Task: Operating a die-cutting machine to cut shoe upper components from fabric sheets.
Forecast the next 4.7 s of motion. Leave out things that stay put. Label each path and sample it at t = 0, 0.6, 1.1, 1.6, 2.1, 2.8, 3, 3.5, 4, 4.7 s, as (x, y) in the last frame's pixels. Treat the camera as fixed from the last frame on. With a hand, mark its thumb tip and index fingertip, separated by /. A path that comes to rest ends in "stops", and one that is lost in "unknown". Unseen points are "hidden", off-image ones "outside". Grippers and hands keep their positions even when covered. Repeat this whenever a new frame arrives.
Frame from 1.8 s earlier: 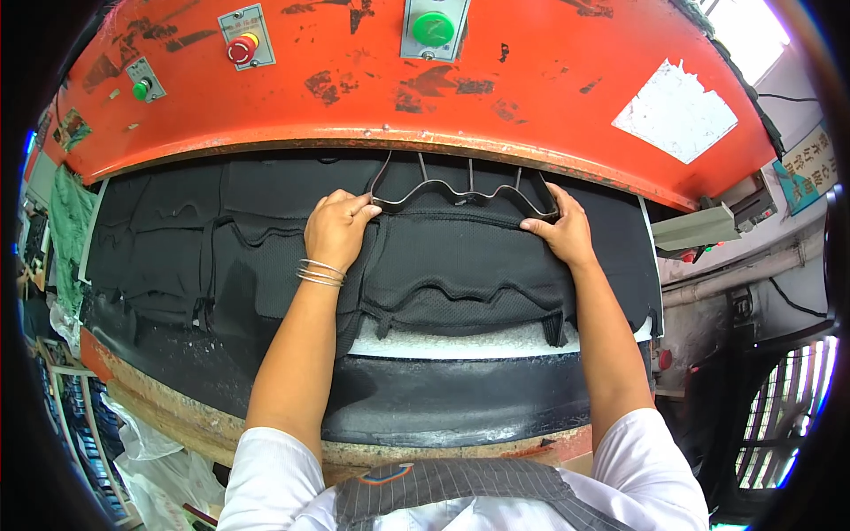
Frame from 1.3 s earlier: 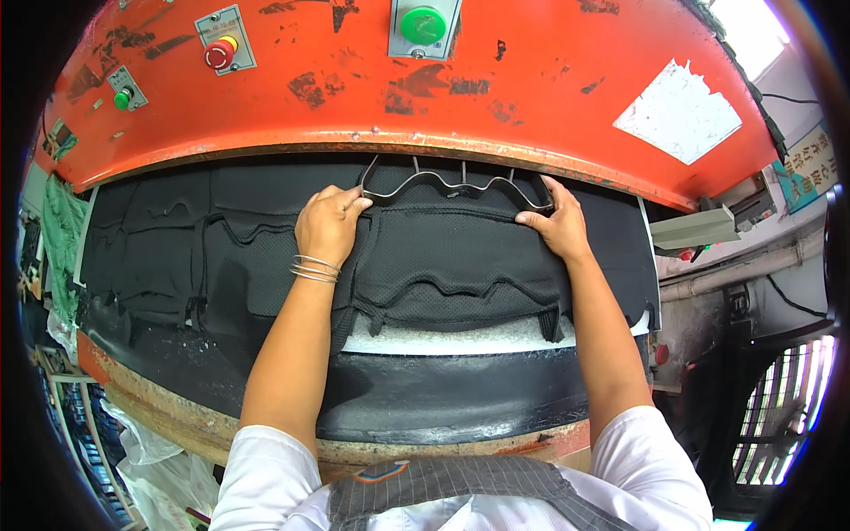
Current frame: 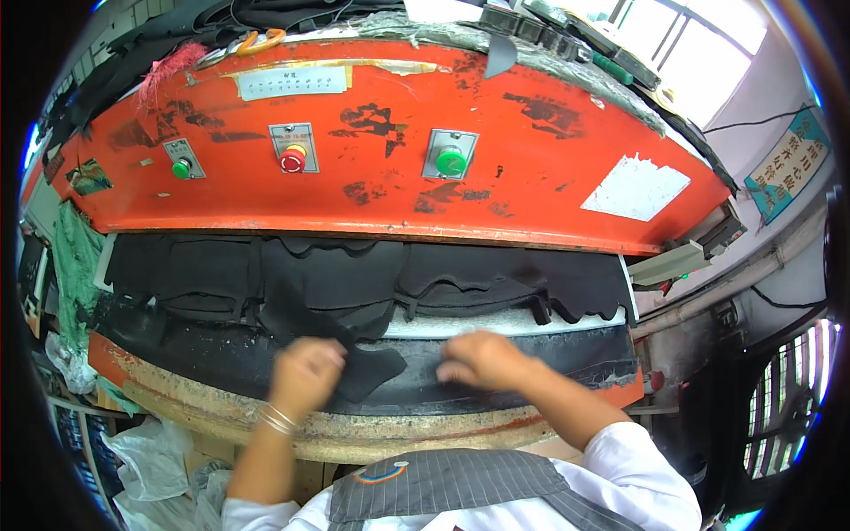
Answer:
wavy steel cutting die: hidden hidden (454, 248) (455, 243) (455, 244) (638, 237) (583, 283) (558, 288) (551, 291) (558, 293)
sliding press table with handle bar: (405, 372) (432, 375) (445, 412) stops
left hand: (333, 354)/(333, 350) (452, 436)/(443, 441) (395, 284)/(388, 271) (398, 277)/(391, 272) (400, 279)/(396, 274) (401, 241)/(385, 229) (481, 258)/(472, 236) (523, 335)/(521, 322) (531, 336)/(519, 320) (534, 330)/(525, 322)
right hand: (446, 373)/(453, 352) (497, 454)/(497, 431) (512, 278)/(513, 269) (511, 268)/(514, 263) (463, 285)/(465, 254) (632, 226)/(635, 207) (589, 255)/(590, 246) (578, 281)/(579, 267) (583, 314)/(593, 303) (598, 317)/(614, 293)

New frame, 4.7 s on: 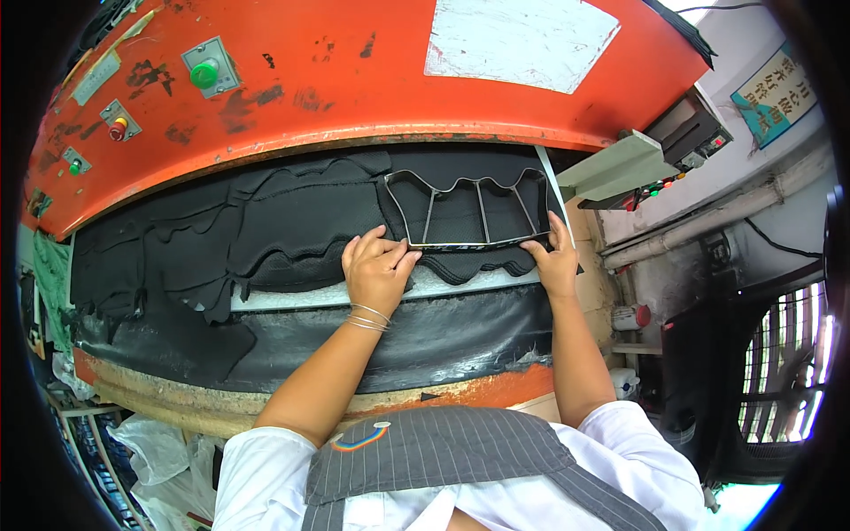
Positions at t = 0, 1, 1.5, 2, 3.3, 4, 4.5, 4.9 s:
wavy steel cutting die: (467, 212) hidden hidden (469, 169) (484, 185) (471, 177) (462, 194) (462, 194)
sliding press table with handle bar: (319, 348) (319, 348) (295, 246) (307, 257) (349, 378) stops
left hand: (416, 255)/(406, 245) (71, 198)/(57, 195) (289, 325)/(286, 316) (328, 338)/(311, 338) (410, 219)/(400, 204) (408, 211)/(398, 196) (358, 215)/(340, 186) (83, 193)/(62, 204)
right hand: (524, 245)/(550, 216) (181, 118)/(196, 87) (339, 348)/(344, 311) (383, 359)/(386, 332) (506, 234)/(521, 220) (529, 216)/(536, 204) (533, 209)/(547, 190) (168, 184)/(172, 138)

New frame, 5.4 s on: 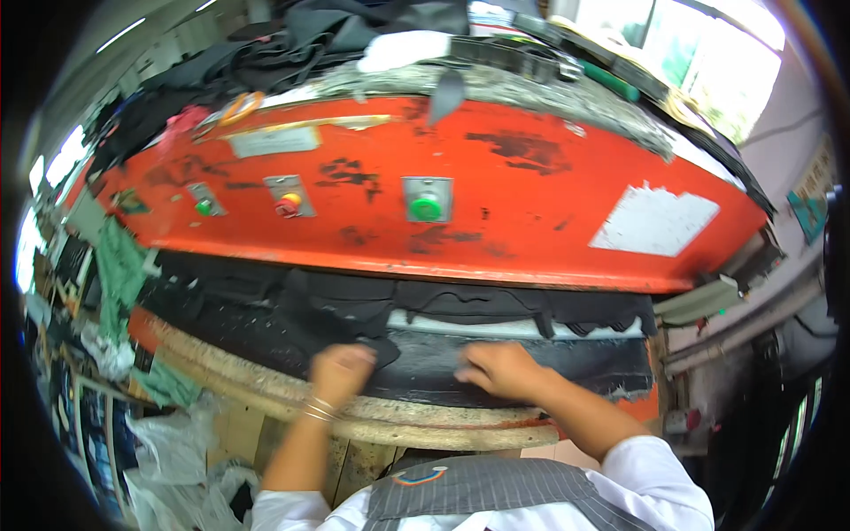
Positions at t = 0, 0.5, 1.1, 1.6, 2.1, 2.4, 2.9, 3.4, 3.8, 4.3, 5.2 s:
wavy steel cutting die: (572, 294) (572, 294) (572, 294) (572, 289) (576, 289) (575, 293) (611, 242) (568, 402) (580, 419) stops
sliding press table with handle bar: (405, 365) (417, 393) (490, 422) stops
stack of black shoe upper pieces: hidden hidden hidden hidden hidden hidden (614, 296) (576, 273) (580, 280) (623, 322) (579, 348)
stack of black shoe upper pieces: hidden hidden hidden hidden hidden hidden hidden hidden hidden (503, 304) (471, 294)
left hand: (364, 356)/(364, 354) (516, 446)/(500, 445) (537, 348)/(528, 349) (550, 312)/(549, 310) (552, 308)/(553, 304) (549, 315)/(549, 311) (592, 271)/(581, 243) (561, 283)/(545, 265) (570, 289)/(562, 271) (595, 333)/(590, 303) (468, 342)/(455, 313)
right hand: (460, 378)/(462, 360) (536, 460)/(536, 442) (598, 339)/(598, 333) (582, 318)/(585, 315) (596, 308)/(602, 296) (580, 318)/(592, 277) (619, 301)/(611, 296) (589, 443)/(594, 432) (579, 347)/(588, 326) (588, 354)/(585, 315) (586, 360)/(591, 328)

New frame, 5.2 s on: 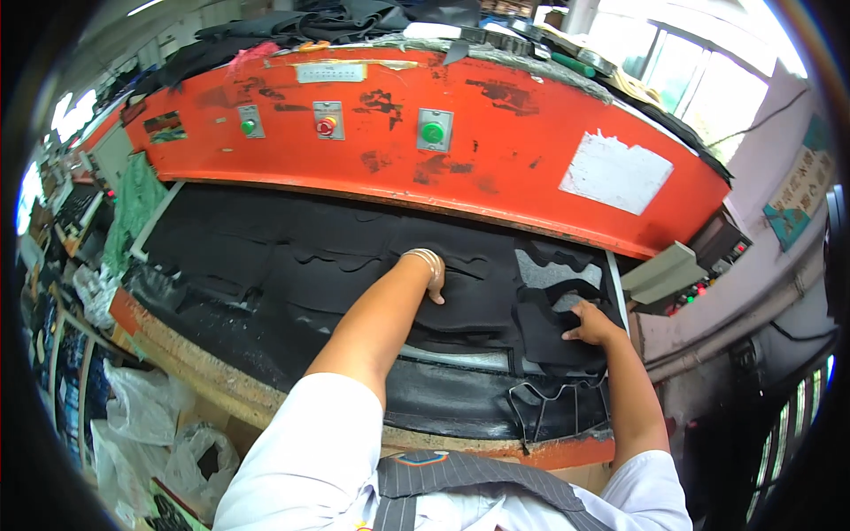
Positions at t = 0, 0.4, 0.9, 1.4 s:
stack of black shoe upper pieces: (558, 329) (642, 296) (737, 358) (490, 228)
stack of black shoe upper pieces: (445, 248) (437, 239) (443, 239) (460, 323)
left hand: (440, 305)/(428, 278) (434, 296)/(417, 268) (432, 298)/(414, 270) (451, 317)/(449, 310)
right hand: (565, 339)/(570, 308) (644, 311)/(656, 300) (746, 352)/(737, 345) (511, 239)/(511, 213)

